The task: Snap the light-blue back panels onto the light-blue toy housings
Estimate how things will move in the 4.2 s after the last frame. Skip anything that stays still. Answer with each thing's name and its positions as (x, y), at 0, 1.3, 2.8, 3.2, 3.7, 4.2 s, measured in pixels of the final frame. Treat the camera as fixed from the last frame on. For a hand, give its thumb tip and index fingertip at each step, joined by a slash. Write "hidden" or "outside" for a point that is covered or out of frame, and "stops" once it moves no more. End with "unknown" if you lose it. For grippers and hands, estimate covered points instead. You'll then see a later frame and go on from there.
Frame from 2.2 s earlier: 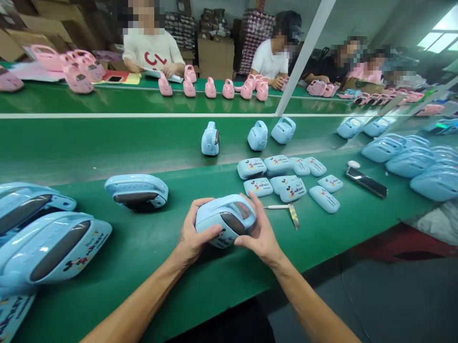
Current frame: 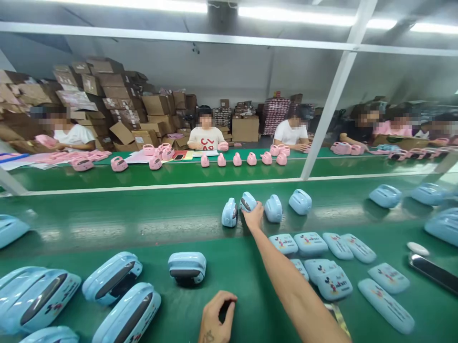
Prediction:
light-blue toy housing: (248, 202) (235, 226) stops
light-blue toy housing: (229, 212) (217, 299) (225, 303) (230, 299) (235, 302) (235, 312)
light-blue Mickey back panel: (283, 243) (281, 241) (242, 311) (234, 309) (238, 310) (231, 320)
left hand: (235, 301)/(239, 304) (189, 292)/(207, 278) (227, 318)/(216, 276) (222, 299)/(227, 280) (225, 296)/(234, 286) (217, 311)/(236, 279)
right hand: (246, 208)/(255, 199) (298, 265)/(285, 246) outside/(235, 289) (242, 326)/(241, 281) outside/(238, 293) outside/(249, 272)

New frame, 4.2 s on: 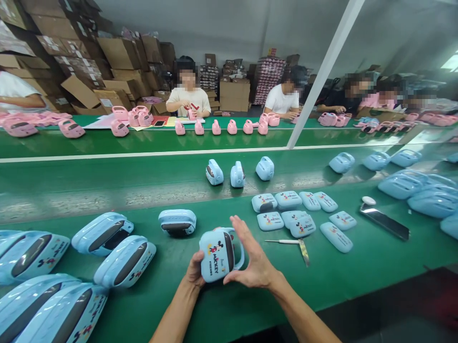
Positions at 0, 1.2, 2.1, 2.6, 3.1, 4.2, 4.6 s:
light-blue toy housing: (220, 253) (225, 250) (228, 236) (233, 247) (235, 242) (268, 168) (268, 168)
light-blue toy housing: (237, 174) (237, 174) (237, 174) (237, 174) (237, 174) (208, 173) (221, 240)
light-blue Mickey back panel: (216, 255) (235, 251) (233, 241) (233, 258) (235, 252) hidden hidden
left hand: (204, 251)/(221, 229) (229, 242)/(223, 230) (230, 251)/(219, 221) (233, 266)/(228, 234) (223, 258)/(216, 227) (214, 245)/(216, 238) (194, 235)/(214, 226)
right hand: (222, 287)/(232, 221) (233, 283)/(222, 235) (238, 250)/(239, 228) (237, 262)/(238, 233) (244, 229)/(242, 228) (217, 173)/(210, 172) (230, 217)/(229, 218)

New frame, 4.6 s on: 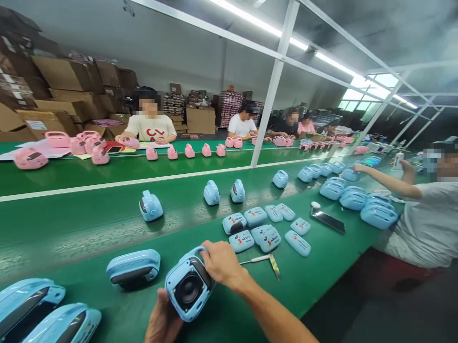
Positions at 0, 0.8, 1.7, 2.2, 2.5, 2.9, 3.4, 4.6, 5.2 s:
light-blue toy housing: (190, 284) (182, 292) (185, 281) (194, 287) stops
light-blue Mickey back panel: (234, 223) (235, 224) (231, 263) (213, 249) (217, 249) (218, 245) (233, 272) (232, 277) (232, 277)
black foam pad: hidden hidden (209, 256) (209, 256) (206, 249) (205, 245) (216, 243) (212, 246) (211, 245)
left hand: (158, 285)/(184, 266) (183, 305)/(190, 289) (183, 305)/(192, 295) (156, 283)/(167, 277) (198, 257)/(204, 239) (200, 251)/(195, 250) (202, 249)/(204, 241) (198, 257)/(210, 245) (210, 245)/(214, 229)
right hand: (201, 251)/(200, 253) (253, 253)/(239, 241) (232, 264)/(230, 251) (216, 245)/(213, 242) (222, 244)/(217, 242) (223, 243)/(215, 240) (245, 272)/(240, 250) unknown

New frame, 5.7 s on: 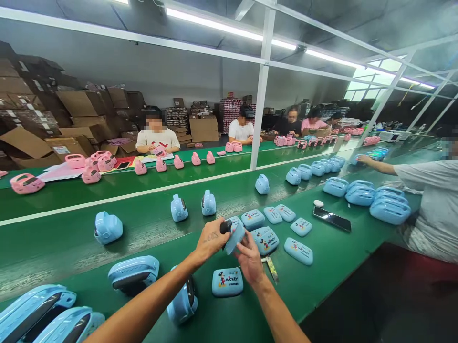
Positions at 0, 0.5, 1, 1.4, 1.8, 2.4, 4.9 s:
light-blue Mickey back panel: (234, 237) (223, 248) (222, 253) (224, 253) (219, 254) (219, 257) (232, 258)
black foam pad: (225, 227) (221, 247) (221, 252) (224, 251) (219, 252) (219, 255) (232, 258)
left hand: (229, 233)/(227, 233) (236, 282)/(231, 249) (230, 295)/(233, 260) (227, 287)/(230, 252) (225, 296)/(229, 264) (231, 296)/(230, 255) (140, 237)/(139, 213)
right hand: (238, 243)/(241, 228) (231, 250)/(222, 245) (231, 253)/(221, 247) (233, 253)/(220, 246) (232, 256)/(219, 246) (231, 258)/(218, 247) (242, 257)/(230, 252)

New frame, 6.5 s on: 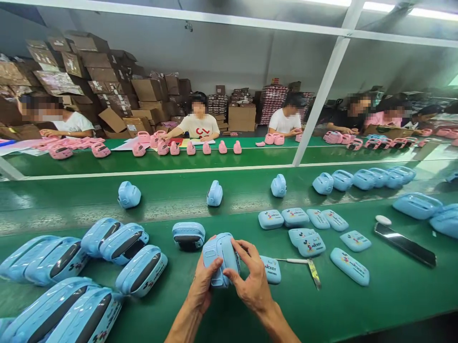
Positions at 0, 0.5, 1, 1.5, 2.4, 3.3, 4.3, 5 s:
light-blue toy housing: (220, 259) (218, 262) (217, 261) (223, 265) (228, 270) (222, 279) (234, 263) (230, 269)
light-blue Mickey back panel: (235, 257) (232, 261) (231, 260) (229, 267) (232, 273) (234, 281) (234, 277) (232, 282)
left hand: (221, 254)/(215, 237) (219, 253)/(213, 239) (220, 256)/(212, 238) (217, 254)/(222, 249) (220, 267)/(220, 243) (227, 271)/(221, 252) (229, 290)/(221, 249) (231, 293)/(225, 254)
right hand: (224, 269)/(230, 240) (222, 288)/(229, 242) (221, 290)/(226, 246) (226, 297)/(224, 248) (234, 315)/(233, 249) (229, 319)/(221, 258) (237, 278)/(241, 246) (239, 273)/(233, 256)

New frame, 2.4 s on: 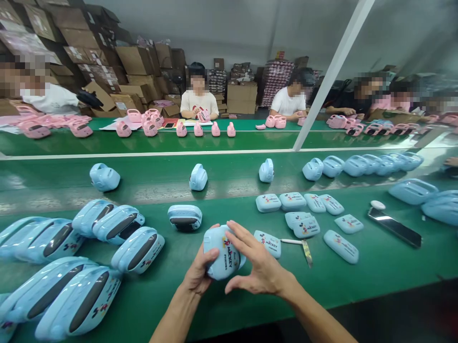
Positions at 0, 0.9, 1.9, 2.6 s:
light-blue toy housing: (223, 252) (217, 259) (230, 245) (226, 250)
left hand: (216, 249)/(216, 226) (222, 252)/(217, 234) (224, 269)/(217, 231) (226, 271)/(220, 236)
right hand: (228, 292)/(229, 232) (223, 295)/(217, 240) (232, 258)/(237, 228) (234, 253)/(229, 238)

